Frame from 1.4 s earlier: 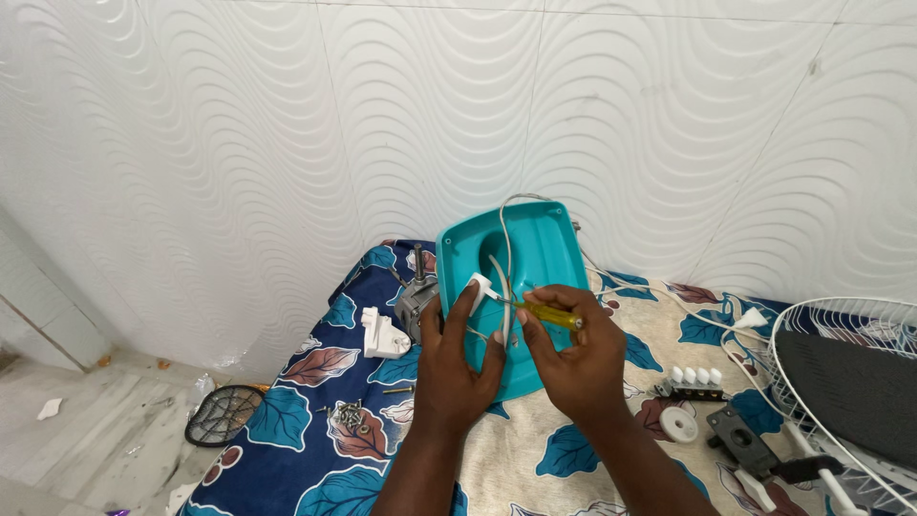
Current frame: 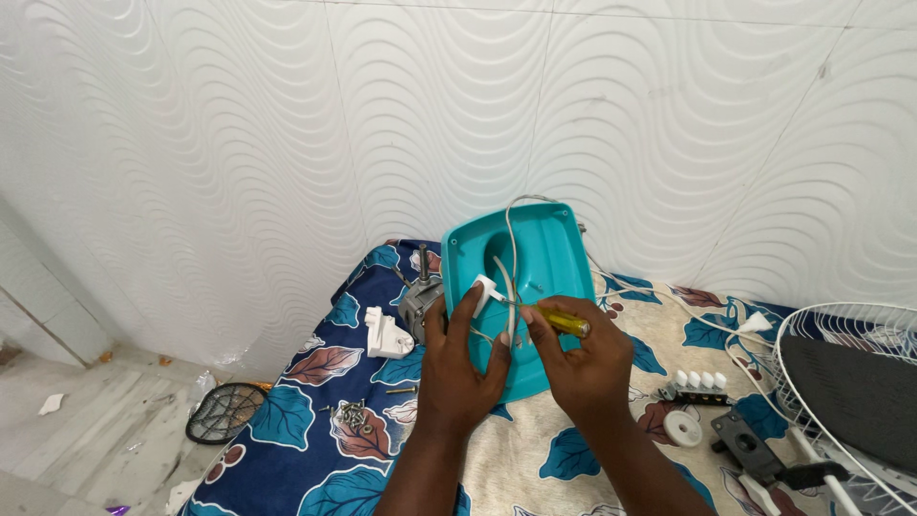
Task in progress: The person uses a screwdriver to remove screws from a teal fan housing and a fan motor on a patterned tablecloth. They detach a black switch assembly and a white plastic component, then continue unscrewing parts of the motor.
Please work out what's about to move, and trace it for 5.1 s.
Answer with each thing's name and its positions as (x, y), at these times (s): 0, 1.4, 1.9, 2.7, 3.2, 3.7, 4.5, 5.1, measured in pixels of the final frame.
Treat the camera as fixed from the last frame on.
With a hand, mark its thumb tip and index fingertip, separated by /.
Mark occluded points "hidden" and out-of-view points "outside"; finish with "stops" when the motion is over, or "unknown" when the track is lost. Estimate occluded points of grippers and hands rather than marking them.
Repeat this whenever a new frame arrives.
yellow-handled screwdriver: (550, 317) (548, 316) (553, 313) (550, 317) (550, 319) (545, 327) (539, 345) (538, 341)
right hand: (529, 319)/(540, 303) (527, 321)/(539, 304) (531, 318)/(537, 302) (527, 321)/(538, 307) (529, 320)/(541, 312) (525, 329)/(535, 312) (517, 339)/(530, 325) (517, 339)/(530, 322)

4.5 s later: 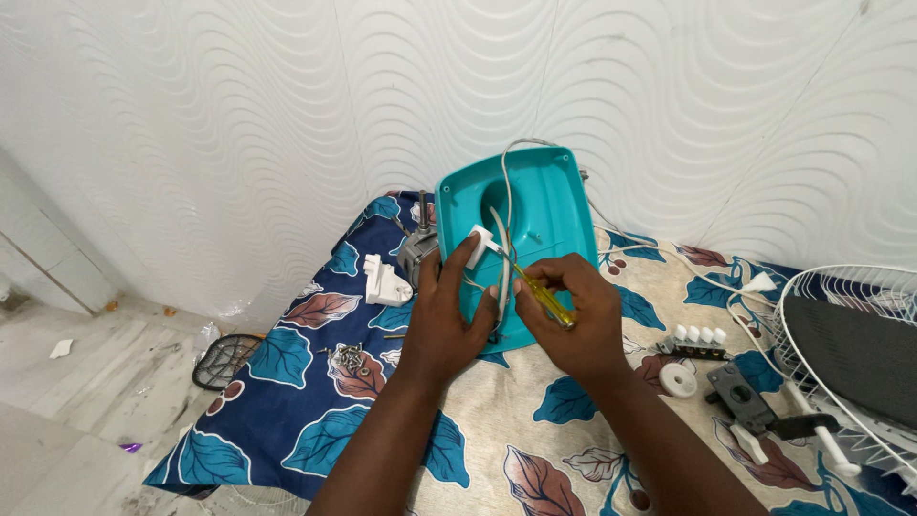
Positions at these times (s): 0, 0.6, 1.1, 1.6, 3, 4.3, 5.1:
yellow-handled screwdriver: (539, 292) (538, 288) (545, 281) (545, 277) (543, 284) (538, 277) (537, 244)
right hand: (517, 286)/(531, 272) (517, 286)/(531, 269) (523, 279)/(539, 266) (526, 279)/(539, 262) (515, 282)/(523, 266) (513, 283)/(528, 261) (507, 267)/(512, 251)

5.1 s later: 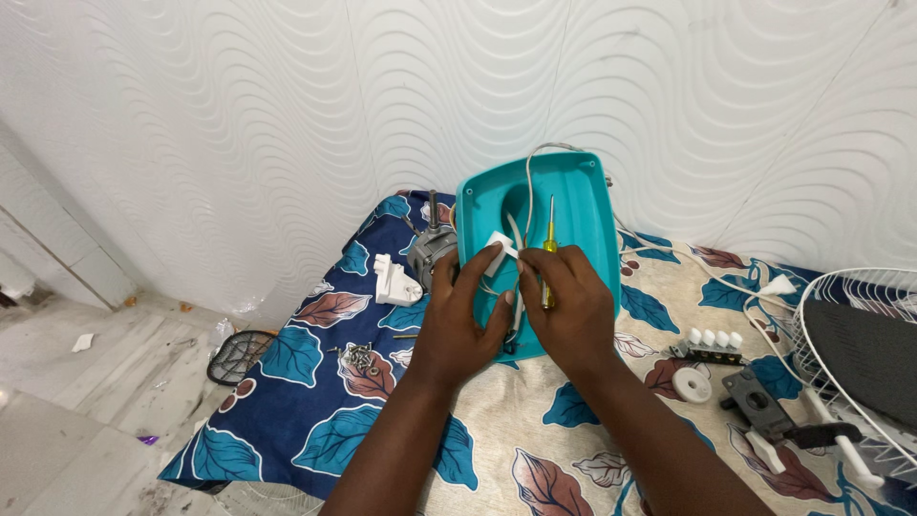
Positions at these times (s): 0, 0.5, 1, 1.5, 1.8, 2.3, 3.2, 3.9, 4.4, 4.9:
yellow-handled screwdriver: (550, 247) (552, 245) (555, 244) (549, 246) (549, 245) (554, 243) (541, 270) stops
small metal screw: (517, 257) (519, 258) (520, 259) (517, 259) (519, 261) (523, 266) (508, 281) (374, 321) (358, 344) (365, 345)
left hand: (510, 297)/(497, 245) (507, 295)/(493, 241) (507, 294)/(493, 244) (508, 294)/(494, 243) (508, 294)/(494, 243) (504, 295)/(509, 255) (505, 294)/(502, 276) (374, 330)/(370, 316) (351, 349)/(351, 341) (359, 351)/(358, 342)
right hand: (519, 270)/(525, 253) (517, 270)/(525, 251) (516, 269)/(527, 256) (519, 270)/(523, 254) (521, 271)/(523, 256) (525, 270)/(530, 257) (510, 287)/(516, 278) stops

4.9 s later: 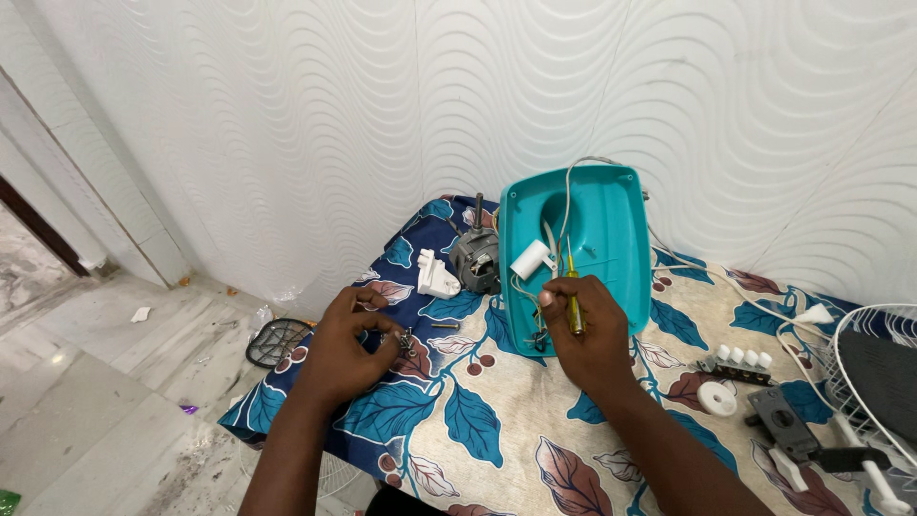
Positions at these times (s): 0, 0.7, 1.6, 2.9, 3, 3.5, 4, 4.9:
yellow-handled screwdriver: (572, 281) (586, 281) (593, 279) (651, 267) (658, 267) (651, 261) (647, 253) (640, 255)
teal fan base housing: (576, 255) (576, 255) (574, 255) (583, 259) (584, 259) (595, 257) (610, 253) (620, 241)
white cylindrical capacitor: (530, 259) (530, 259) (530, 266) (604, 265) (610, 263) (608, 256) (605, 246) (599, 256)
left hand: (395, 339)/(394, 331) (414, 315)/(412, 303) (537, 296)/(513, 261) (566, 338)/(549, 298) (562, 324)/(547, 297) (561, 322)/(560, 288) (572, 355)/(573, 296) (544, 330)/(564, 287)
right hand: (544, 296)/(547, 289) (556, 291)/(563, 285) (548, 300)/(569, 275) (592, 278)/(623, 263) (595, 275)/(630, 261) (600, 272)/(623, 255) (603, 272)/(625, 240) (571, 297)/(618, 240)

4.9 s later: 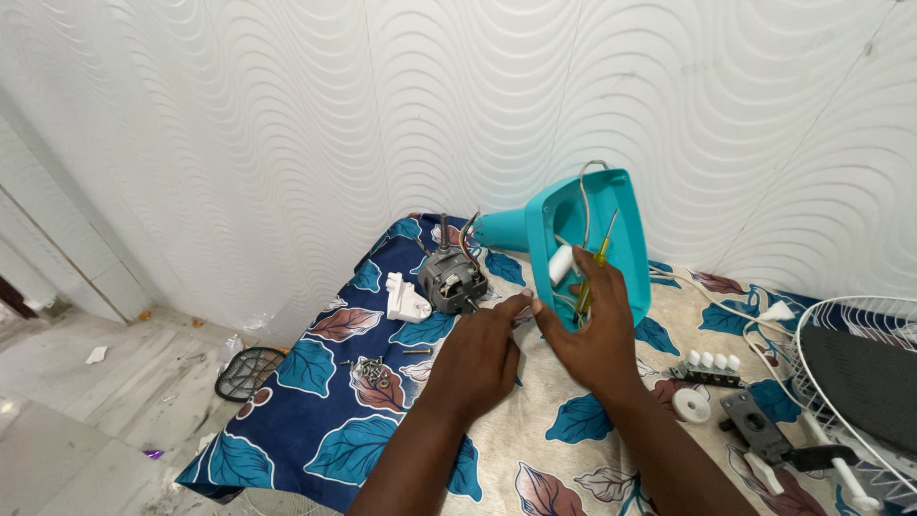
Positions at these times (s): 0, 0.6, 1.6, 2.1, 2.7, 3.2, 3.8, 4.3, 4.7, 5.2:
yellow-handled screwdriver: (599, 261) (670, 249) (726, 254) (739, 248) (724, 237) (534, 297) (536, 301) (526, 308) (529, 301) (531, 301)
teal fan base housing: (579, 248) (614, 238) (637, 236) (637, 243) (637, 251) stops
white cylindrical capacitor: (560, 264) (634, 254) (679, 262) (678, 272) (676, 286) stops
left hand: (511, 341)/(528, 296) (480, 319)/(484, 287) (455, 307)/(439, 276) (467, 312)/(446, 273) (467, 310)/(446, 273) (465, 308)/(431, 265) (476, 310)/(434, 262) (474, 311)/(436, 261) (475, 318)/(442, 261) (486, 305)/(442, 249)
right hand: (536, 306)/(576, 247) (606, 291)/(646, 235) (646, 271)/(708, 243) (675, 255)/(711, 245) (649, 256)/(687, 237) (509, 334)/(511, 297) (512, 336)/(515, 306) (504, 343)/(507, 314) (507, 334)/(508, 309) (508, 331)/(508, 309)

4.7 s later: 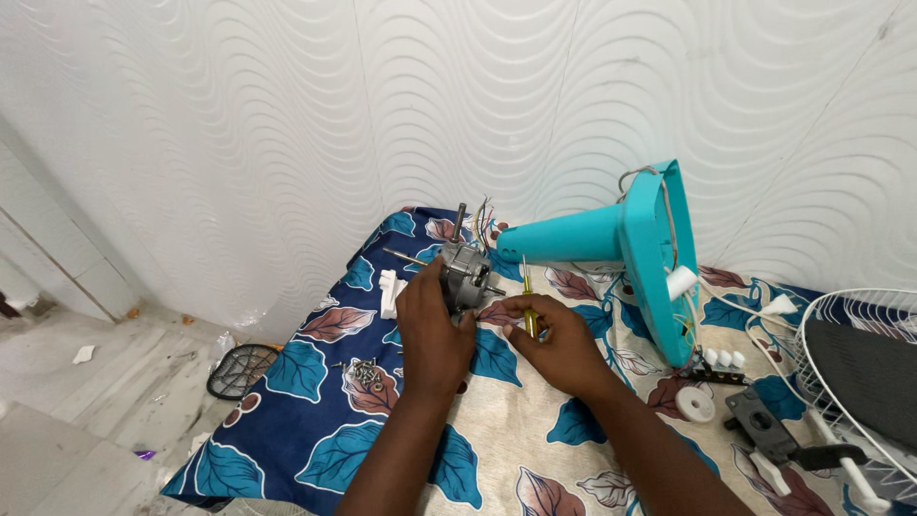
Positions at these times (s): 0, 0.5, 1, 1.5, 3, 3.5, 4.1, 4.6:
yellow-handled screwdriver: (527, 298) (529, 298) (547, 291) (545, 300) (558, 274) (526, 301) (528, 314) (533, 322)
grey metal fan motor: (464, 275) (461, 276) (494, 282) stops
left hand: (472, 317)/(437, 259) (483, 303)/(437, 246) (520, 318)/(474, 251) (521, 318)/(467, 259) (516, 317)/(471, 262) (512, 322)/(472, 261) (511, 318)/(480, 261) (516, 321)/(479, 265)
right hand: (505, 332)/(506, 306) (506, 329)/(506, 306) (522, 317)/(525, 296) (524, 311)/(529, 314) (545, 292)/(561, 260) (530, 310)/(532, 305) (540, 309)/(528, 314) (540, 310)/(520, 321)

